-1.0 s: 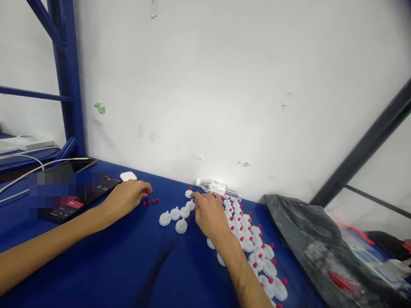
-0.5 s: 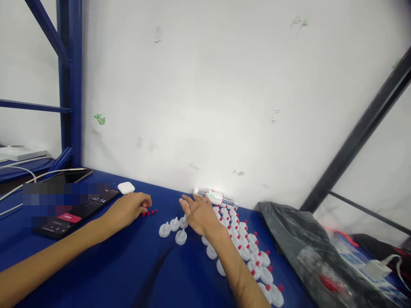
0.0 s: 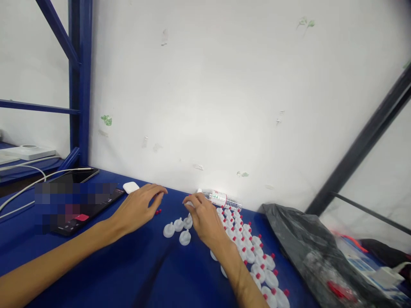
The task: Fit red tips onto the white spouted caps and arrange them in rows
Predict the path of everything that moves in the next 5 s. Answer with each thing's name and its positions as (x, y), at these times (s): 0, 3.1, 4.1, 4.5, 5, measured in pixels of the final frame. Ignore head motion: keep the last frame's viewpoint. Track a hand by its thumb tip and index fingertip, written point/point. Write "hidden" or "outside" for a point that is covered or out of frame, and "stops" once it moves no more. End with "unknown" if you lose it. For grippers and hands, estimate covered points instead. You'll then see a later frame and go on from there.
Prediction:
white spouted cap: (189, 204) (183, 215) stops
white spouted cap: hidden hidden (193, 207) (172, 210) (174, 209)
small red tip: hidden hidden hidden (180, 210) (175, 201)
right hand: (189, 205)/(182, 202) (211, 197)/(207, 201) (196, 206)/(194, 208) (176, 210)/(172, 206) (171, 220)/(172, 199)

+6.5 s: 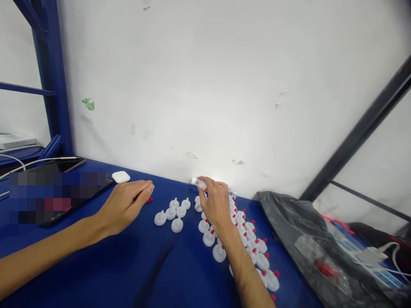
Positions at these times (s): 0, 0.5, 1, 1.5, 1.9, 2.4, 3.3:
white spouted cap: (201, 184) (190, 197) (189, 217) (185, 222) stops
white spouted cap: hidden hidden hidden (199, 200) (198, 201) (181, 200) (193, 198)
left hand: (154, 186)/(142, 203) (154, 189)/(157, 188) unknown
right hand: (199, 187)/(193, 180) (185, 194)/(183, 193) (189, 209)/(189, 215) (200, 191)/(204, 196) (197, 197)/(201, 198) (176, 200)/(174, 192) (195, 192)/(194, 193)

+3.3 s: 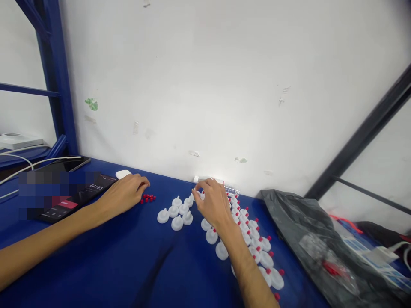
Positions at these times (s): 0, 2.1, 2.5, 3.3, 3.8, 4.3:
white spouted cap: hidden (206, 182) (198, 198) hidden hidden hidden
right hand: (197, 190)/(196, 191) (203, 183)/(202, 176) (197, 194)/(198, 193) (196, 194)/(199, 194) (198, 198)/(202, 189) (197, 199)/(199, 191)

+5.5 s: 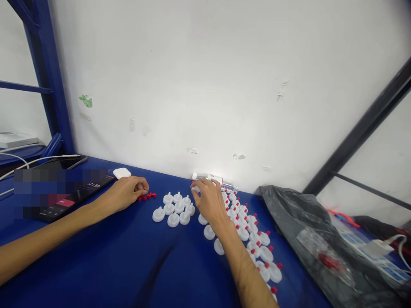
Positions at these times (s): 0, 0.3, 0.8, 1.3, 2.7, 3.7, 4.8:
white spouted cap: (196, 189) (196, 185) (168, 202) hidden (192, 197) hidden hidden
left hand: (151, 190)/(144, 193) (153, 188)/(146, 194) (162, 195)/(163, 196) unknown
right hand: (187, 189)/(190, 187) (192, 184)/(186, 183) (163, 204)/(155, 182) (188, 183)/(176, 175) (200, 198)/(207, 195) (168, 196)/(149, 177) (198, 179)/(189, 176)

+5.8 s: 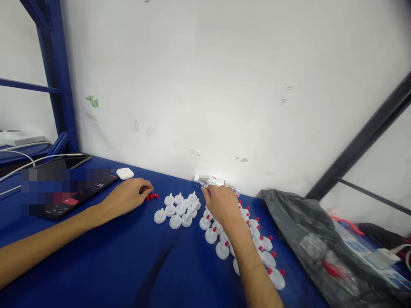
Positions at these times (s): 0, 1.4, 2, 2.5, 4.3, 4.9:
right hand: (201, 193)/(208, 197) (180, 197)/(168, 185) (187, 190)/(179, 188) (181, 191)/(174, 185) (168, 202)/(169, 201) (163, 206)/(166, 209)

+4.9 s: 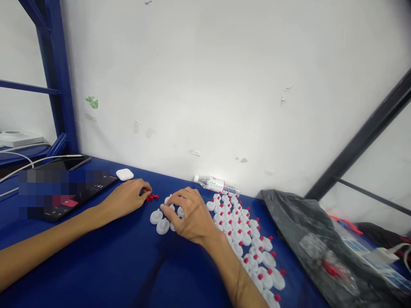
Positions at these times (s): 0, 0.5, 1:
right hand: (163, 207)/(165, 210) (180, 192)/(183, 198) (205, 174)/(197, 179)

